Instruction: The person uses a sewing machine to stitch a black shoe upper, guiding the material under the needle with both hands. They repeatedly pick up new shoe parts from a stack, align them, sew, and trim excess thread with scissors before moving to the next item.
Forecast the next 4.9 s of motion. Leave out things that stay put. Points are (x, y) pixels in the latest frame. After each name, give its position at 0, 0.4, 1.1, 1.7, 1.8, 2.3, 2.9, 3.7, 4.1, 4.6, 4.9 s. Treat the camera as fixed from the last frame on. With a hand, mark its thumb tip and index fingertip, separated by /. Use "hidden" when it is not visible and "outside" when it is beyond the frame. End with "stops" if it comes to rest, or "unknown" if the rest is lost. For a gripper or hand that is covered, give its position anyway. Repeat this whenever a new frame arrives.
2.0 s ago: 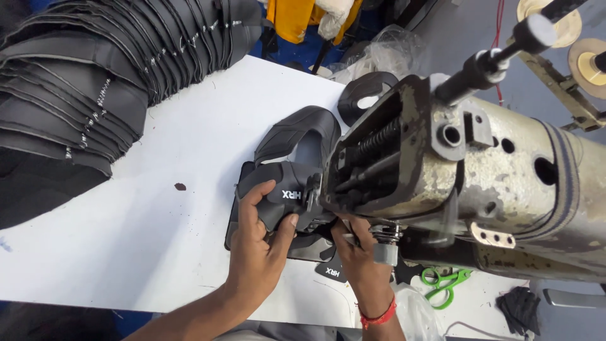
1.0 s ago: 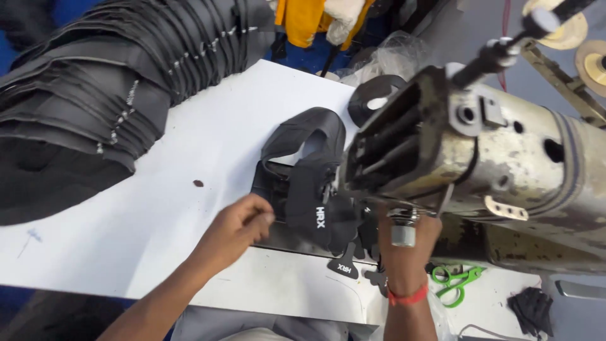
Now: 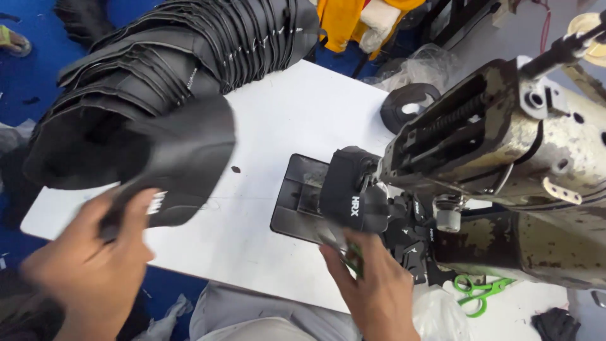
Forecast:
black shoe upper: (170, 166) (204, 180) (332, 102) stops
black shoe upper: (352, 192) (352, 192) (347, 203) (345, 204) (346, 203) stops
green-handled thread snips: (354, 258) (304, 231) (401, 237) (391, 218) (390, 217) (397, 208) (399, 212) (397, 212) (398, 212) (414, 217) (412, 215)
left hand: (155, 199)/(138, 189) (131, 282)/(128, 256) (341, 238)/(326, 175) (341, 200)/(341, 177) (342, 197)/(340, 177) (335, 189)/(340, 173) (335, 198)/(337, 174) (342, 197)/(343, 179) (355, 204)/(346, 178) stops
right hand: (327, 252)/(354, 236) (282, 222)/(304, 216) (384, 236)/(377, 230) (362, 215)/(361, 206) (361, 216)/(362, 209) (373, 211)/(372, 206) (366, 213)/(373, 216) (368, 213)/(368, 209) (369, 211)/(370, 210) (384, 214)/(384, 207) (379, 213)/(380, 207)

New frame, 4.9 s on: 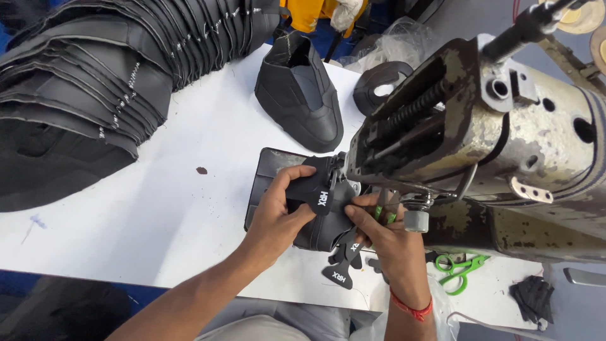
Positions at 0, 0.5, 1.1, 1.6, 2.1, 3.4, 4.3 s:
black shoe upper: (321, 202) (321, 201) (320, 201) (317, 196) (319, 187) (327, 170) (322, 157)
green-handled thread snips: (386, 208) (383, 237) (375, 207) (370, 213) (374, 204) (338, 258) (360, 224)
left hand: (320, 203)/(314, 172) (324, 201)/(313, 173) (320, 202)/(311, 172) (318, 197)/(317, 195) (321, 190)/(321, 186) (327, 189)/(301, 140) (326, 176)/(310, 141)
right hand: (352, 210)/(354, 203) (377, 199)/(367, 196) (341, 206)/(353, 183) (337, 204)/(348, 184) (342, 195)/(351, 180) (322, 234)/(334, 209) (344, 206)/(350, 185)

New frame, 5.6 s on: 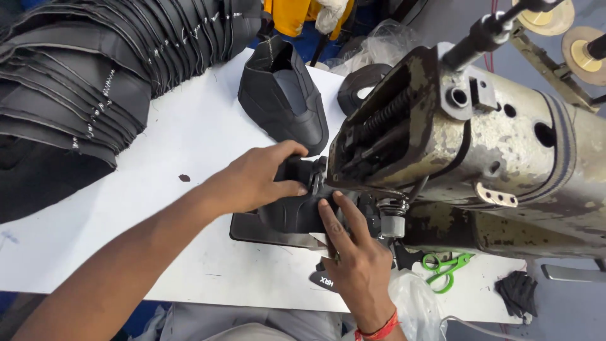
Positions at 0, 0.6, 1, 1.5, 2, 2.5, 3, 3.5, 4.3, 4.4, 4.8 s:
black shoe upper: (299, 201) (297, 201) (300, 205) (299, 204) (297, 199) (306, 191) (311, 175) (305, 166) (294, 159) stops
green-handled thread snips: (327, 246) (326, 242) (326, 247) (326, 248) (330, 235) (342, 217) (344, 224) (346, 226) (335, 271) (335, 272) (342, 275)
left hand: (303, 191)/(301, 155) (298, 206)/(305, 167) (302, 199)/(312, 173) (296, 203)/(312, 169) (295, 203)/(310, 166) (304, 193)/(312, 158) (319, 165)/(342, 156) (318, 155)/(341, 133) (288, 108)/(284, 131) (274, 106)/(291, 127) (234, 158)/(238, 153)
right hand: (329, 241)/(323, 200) (329, 226)/(323, 199) (330, 229)/(322, 207) (334, 228)/(324, 206) (336, 217)/(328, 195) (346, 201)/(336, 186) (352, 212)/(346, 188) (349, 220)/(346, 196) (325, 262)/(333, 260) (326, 263)/(333, 261) (332, 265)/(335, 257)

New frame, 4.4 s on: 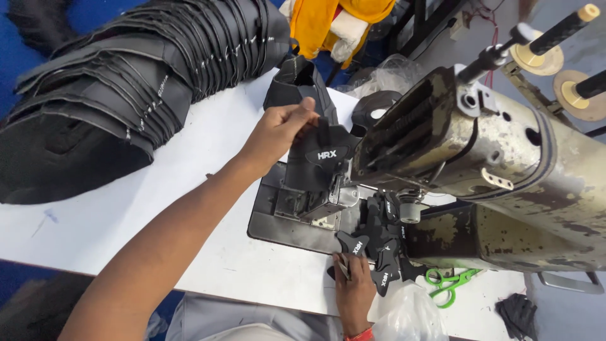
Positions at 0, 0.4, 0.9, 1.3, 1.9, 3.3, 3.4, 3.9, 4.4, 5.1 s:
green-handled thread snips: (345, 268) (351, 271) (356, 264) (356, 263) (355, 262) (356, 261) (356, 262) (355, 261) (354, 260) (366, 264)
left hand: (313, 106)/(322, 127) (271, 148)/(273, 146) (237, 194)/(239, 186) (323, 142)/(332, 113) (330, 131)/(321, 130) (336, 140)/(324, 126) (335, 138)/(325, 127) (336, 127)/(329, 128) (334, 126)/(325, 127) (247, 158)/(245, 155)
right hand: (337, 258)/(343, 257) (342, 260)/(345, 253) (351, 253)/(355, 248) (349, 253)/(354, 249) (349, 251)/(354, 249) (348, 251)/(354, 249) (348, 251)/(353, 248) (348, 250)/(353, 248) (347, 249)/(353, 248) (359, 252)/(361, 248)

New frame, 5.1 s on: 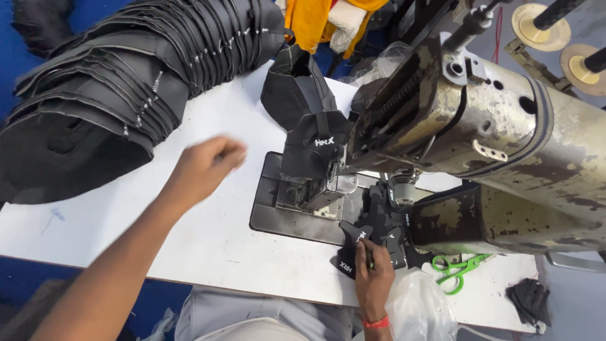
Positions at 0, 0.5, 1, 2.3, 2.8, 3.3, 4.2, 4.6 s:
black shoe upper: (71, 157) (67, 160) (26, 227) (344, 295) (354, 272) (361, 268) (350, 266) (332, 265)
green-handled thread snips: (369, 258) (365, 242) (355, 241) (428, 290) (380, 314) (383, 291) (394, 261) (383, 252)
black HRX logo patch: (359, 234) (359, 234) (348, 239) (376, 293) (334, 290) (339, 277) (336, 268) (329, 268)
left hand: (242, 155)/(241, 152) (23, 189)/(25, 205) (43, 213)/(3, 207) (330, 289)/(321, 254) (334, 267)/(333, 245) (339, 263)/(338, 252) (338, 251)/(331, 241) (329, 255)/(325, 242)
right hand: (361, 245)/(364, 241) (355, 245)/(365, 229) (352, 247)/(363, 236) (387, 282)/(389, 278) (354, 297)/(367, 277) (349, 282)/(373, 267) (357, 257)/(375, 221) (340, 264)/(359, 238)

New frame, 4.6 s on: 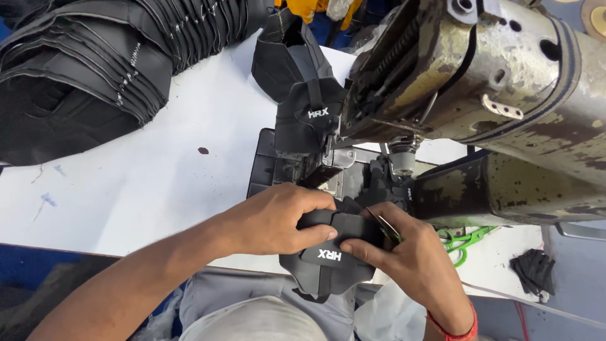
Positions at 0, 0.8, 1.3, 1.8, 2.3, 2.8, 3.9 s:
black shoe upper: (329, 250) (328, 250) (326, 239) (323, 183) (320, 179) (320, 159) (317, 163)
green-handled thread snips: (388, 230) (389, 231) (385, 225) (377, 159) hidden hidden (367, 163)
black HRX logo patch: (330, 249) (329, 250) (324, 239) (323, 182) (321, 176) (321, 154) (316, 147)
left hand: (329, 236)/(325, 222) (330, 233)/(321, 224) (325, 221)/(322, 211) (322, 165)/(318, 167) (319, 157)/(318, 156) (314, 146)/(319, 141) (323, 151)/(306, 114)
right hand: (342, 245)/(363, 217) (343, 247)/(368, 220) (342, 243)/(369, 215) (337, 179)/(351, 151) (348, 182)/(344, 161) (344, 161)/(350, 146) (377, 170)/(345, 147)

